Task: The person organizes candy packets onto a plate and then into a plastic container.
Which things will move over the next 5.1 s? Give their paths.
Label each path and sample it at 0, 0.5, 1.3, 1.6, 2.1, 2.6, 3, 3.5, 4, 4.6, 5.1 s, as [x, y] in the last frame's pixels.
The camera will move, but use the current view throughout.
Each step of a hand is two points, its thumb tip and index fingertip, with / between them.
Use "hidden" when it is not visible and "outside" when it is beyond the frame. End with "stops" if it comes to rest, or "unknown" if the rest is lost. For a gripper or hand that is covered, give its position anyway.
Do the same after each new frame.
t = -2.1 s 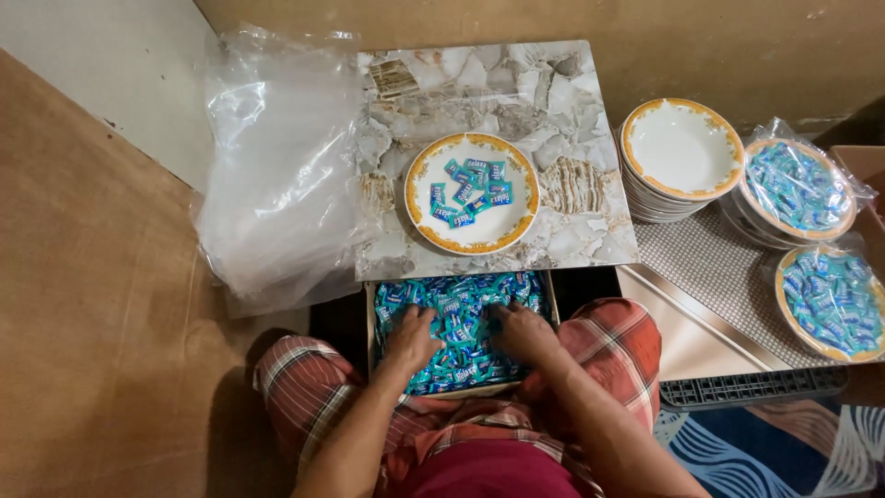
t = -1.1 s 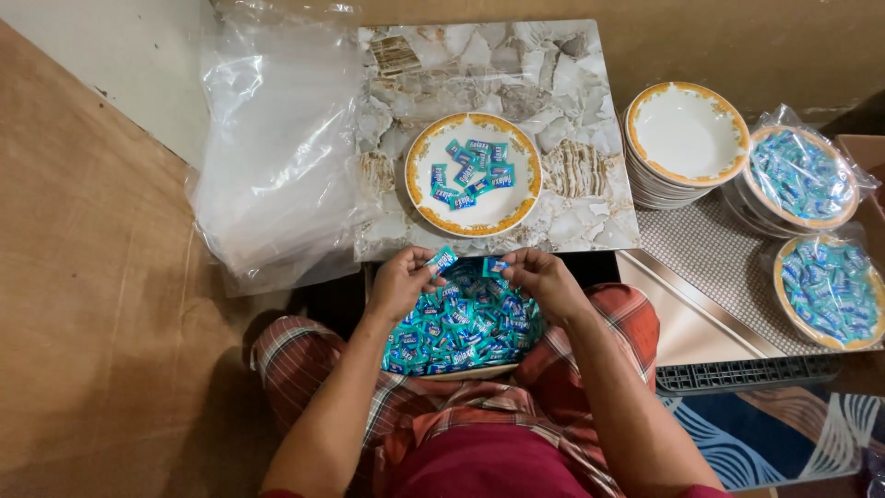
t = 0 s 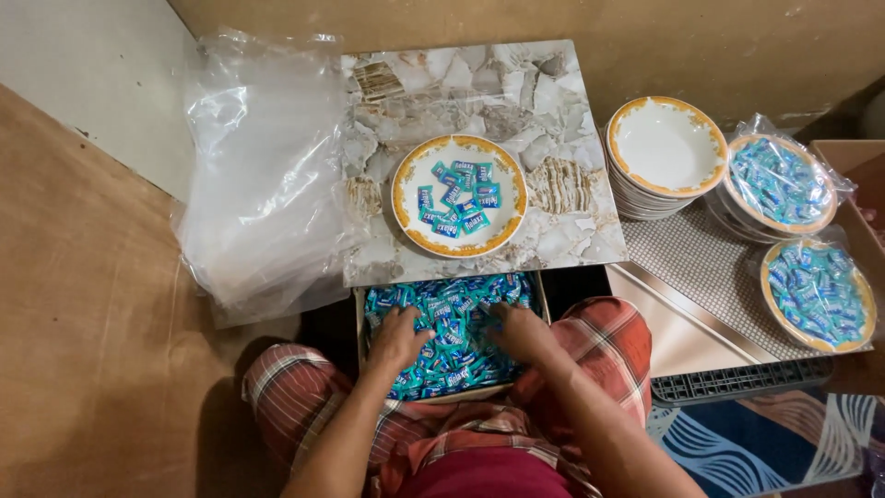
teal candy packet: hidden hidden [443, 252] [454, 233] [454, 233] [454, 233] [454, 233] [454, 233] [454, 233] hidden hidden
teal candy packet: hidden hidden [500, 254] [479, 228] [479, 228] [479, 228] [479, 228] [479, 228] [479, 228] hidden hidden
teal candy packet: hidden hidden hidden hidden hidden hidden [496, 291] [497, 284] [506, 247] [474, 237] hidden
left hand: [429, 334]/[417, 319] [429, 331]/[428, 331] [435, 249]/[436, 246] [429, 229]/[418, 223] [441, 351]/[432, 321] [441, 337]/[442, 337] [430, 309]/[432, 312] [430, 309]/[433, 306] [436, 267]/[440, 268] [445, 305]/[436, 305] [441, 340]/[430, 332]
right hand: [488, 328]/[493, 314] [492, 330]/[484, 324] [509, 253]/[505, 247] [508, 245]/[506, 235] [489, 342]/[478, 320] [492, 339]/[480, 336] [508, 293]/[502, 293] [505, 287]/[504, 278] [515, 255]/[514, 250] [475, 259]/[470, 242] [435, 233]/[436, 216]

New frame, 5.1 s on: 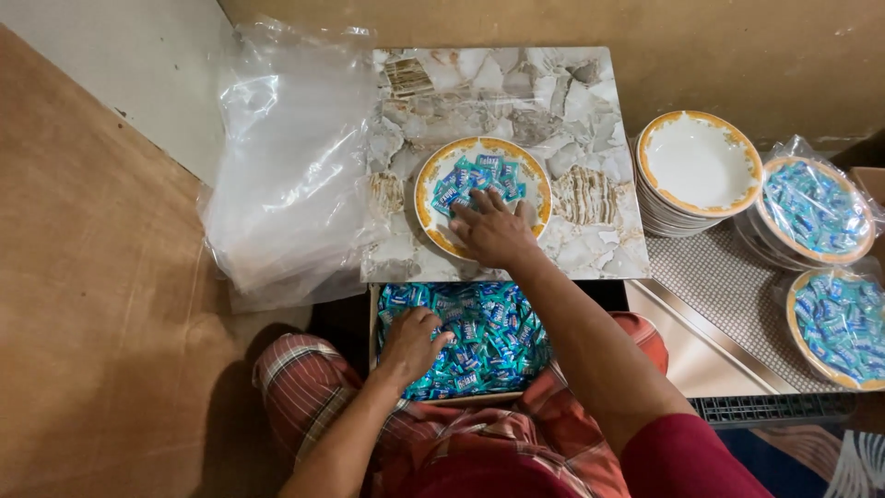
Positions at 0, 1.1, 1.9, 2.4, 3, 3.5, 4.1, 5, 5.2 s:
teal candy packet: hidden [440, 321] [459, 254] [465, 218] [468, 224] [468, 224] hidden hidden hidden
teal candy packet: hidden [493, 331] [510, 266] [493, 230] hidden hidden hidden hidden hidden
teal candy packet: hidden hidden hidden hidden hidden [452, 290] [457, 247] hidden hidden
teal candy packet: hidden hidden hidden hidden hidden [503, 289] [524, 239] [504, 230] [504, 230]
left hand: [450, 334]/[439, 325] [433, 327]/[440, 317] [449, 259]/[449, 254] [449, 227]/[451, 216] [447, 345]/[446, 325] [447, 295]/[446, 288] [453, 248]/[453, 244] [460, 353]/[449, 323] [456, 342]/[453, 341]
right hand: [453, 226]/[454, 209] [502, 338]/[494, 328] [523, 265]/[526, 265] [511, 231]/[510, 229] [494, 339]/[491, 331] [516, 297]/[512, 293] [530, 252]/[534, 246] [501, 346]/[506, 322] [500, 347]/[493, 341]

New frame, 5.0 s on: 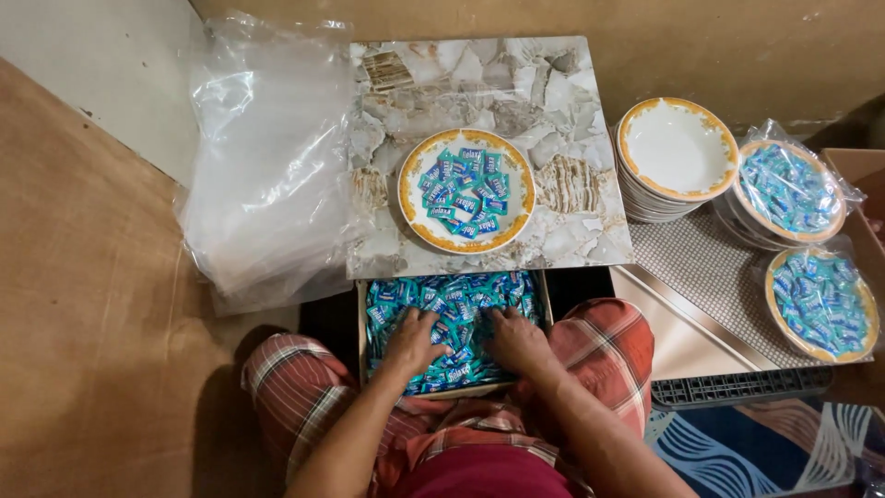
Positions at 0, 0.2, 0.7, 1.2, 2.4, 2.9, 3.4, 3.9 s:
teal candy packet: hidden hidden [480, 308] [503, 268] hidden hidden hidden hidden
teal candy packet: hidden hidden hidden hidden hidden [430, 299] [429, 268] [445, 231]
teal candy packet: hidden hidden hidden hidden hidden [482, 313] [490, 284] [484, 224]
left hand: [447, 350]/[434, 321] [442, 340]/[439, 338] [447, 335]/[445, 335] [436, 275]/[441, 270] [450, 343]/[437, 310] [430, 315]/[441, 313] [430, 281]/[430, 267] [430, 234]/[434, 229]
right hand: [487, 341]/[491, 317] [486, 342]/[478, 336] [485, 312]/[482, 308] [510, 276]/[515, 261] [476, 334]/[478, 315] [486, 326]/[488, 316] [498, 287]/[499, 284] [492, 225]/[493, 220]

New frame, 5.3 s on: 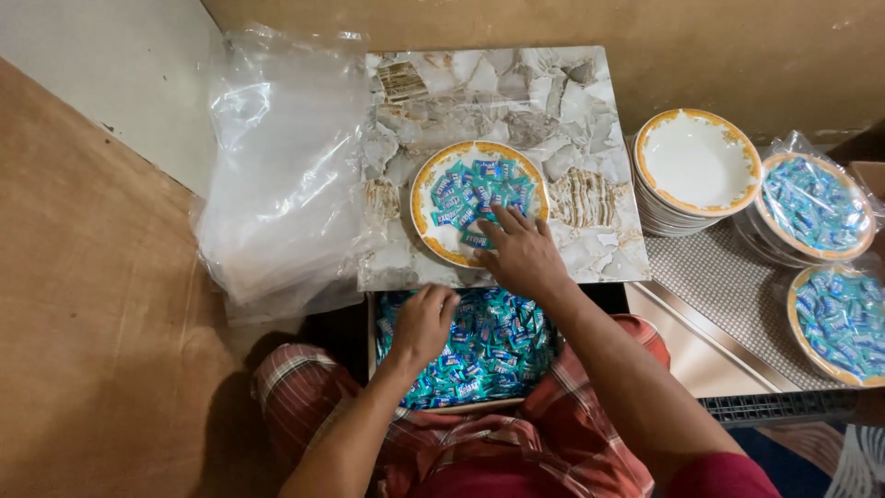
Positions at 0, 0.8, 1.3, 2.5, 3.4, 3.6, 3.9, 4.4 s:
teal candy packet: hidden hidden hidden hidden [435, 290] [440, 276] [449, 247] hidden
teal candy packet: hidden hidden hidden hidden [515, 292] [519, 280] [523, 259] [529, 230]
left hand: [458, 298]/[455, 298] [449, 354]/[446, 353] [450, 298]/[449, 300] [451, 341]/[435, 325] [430, 287]/[445, 276] [440, 277]/[442, 278] [451, 259]/[442, 254] [465, 245]/[462, 228]
right hand: [478, 251]/[480, 223] [501, 363]/[498, 362] [519, 289]/[522, 288] [506, 346]/[506, 340] [525, 290]/[523, 292] [531, 279]/[530, 281] [532, 248]/[531, 249] [523, 239]/[530, 227]

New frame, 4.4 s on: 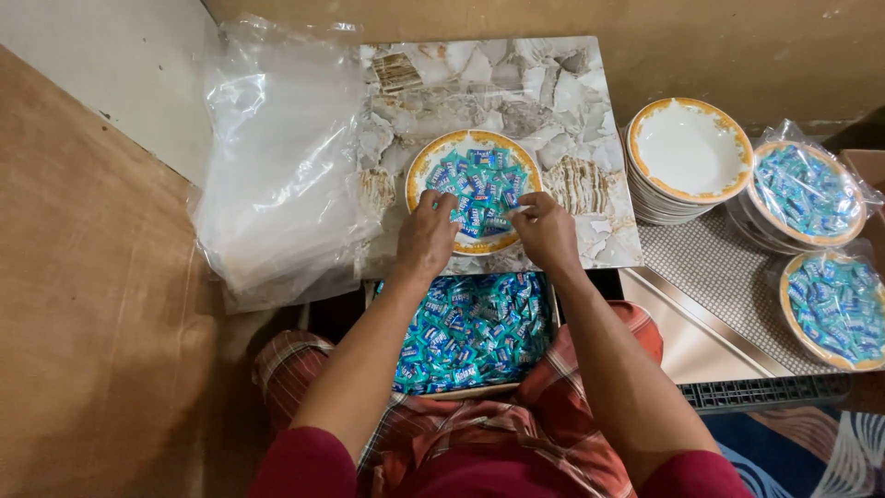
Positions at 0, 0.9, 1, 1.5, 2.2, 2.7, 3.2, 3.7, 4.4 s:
teal candy packet: hidden hidden hidden [452, 261] [463, 223] hidden hidden hidden hidden
teal candy packet: hidden hidden hidden [515, 265] [491, 230] hidden hidden hidden hidden
left hand: [455, 224]/[452, 208] [442, 325]/[441, 324] [441, 316]/[440, 310] [443, 263]/[441, 254] [456, 232]/[458, 221] [458, 224]/[455, 206] [453, 254]/[448, 248] [446, 337]/[449, 323] [431, 266]/[436, 259]
right hand: [512, 218]/[520, 206] [493, 332]/[484, 329] [496, 324]/[493, 319] [526, 246]/[525, 251] [489, 232]/[485, 225] [477, 227]/[480, 205] [498, 247]/[494, 240] [487, 335]/[484, 331] [504, 268]/[507, 258]

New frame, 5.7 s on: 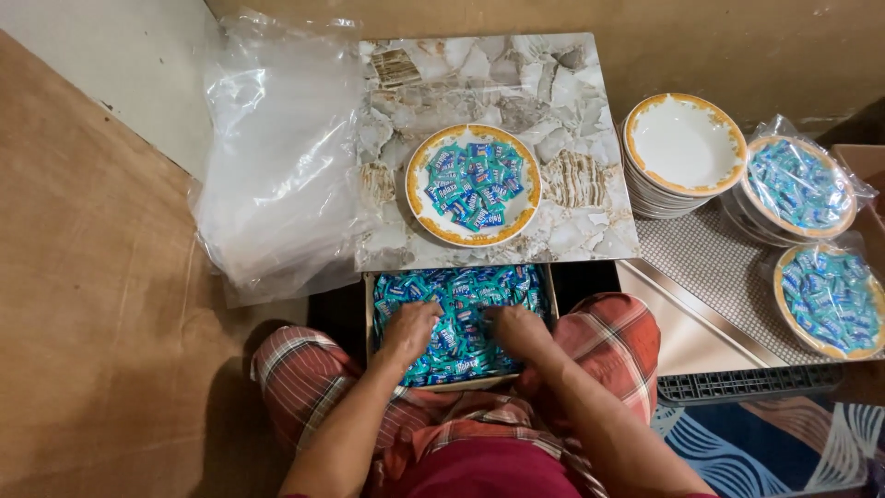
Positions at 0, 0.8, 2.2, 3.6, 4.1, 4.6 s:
left hand: [434, 319]/[440, 318] [432, 234]/[433, 222] [434, 319]/[434, 315] [426, 209]/[420, 206] [438, 336]/[437, 313] [436, 309]/[434, 293]
right hand: [498, 326]/[500, 330] [520, 238]/[520, 228] [495, 338]/[487, 335] [494, 228]/[496, 211] [491, 330]/[488, 322] [503, 305]/[499, 297]

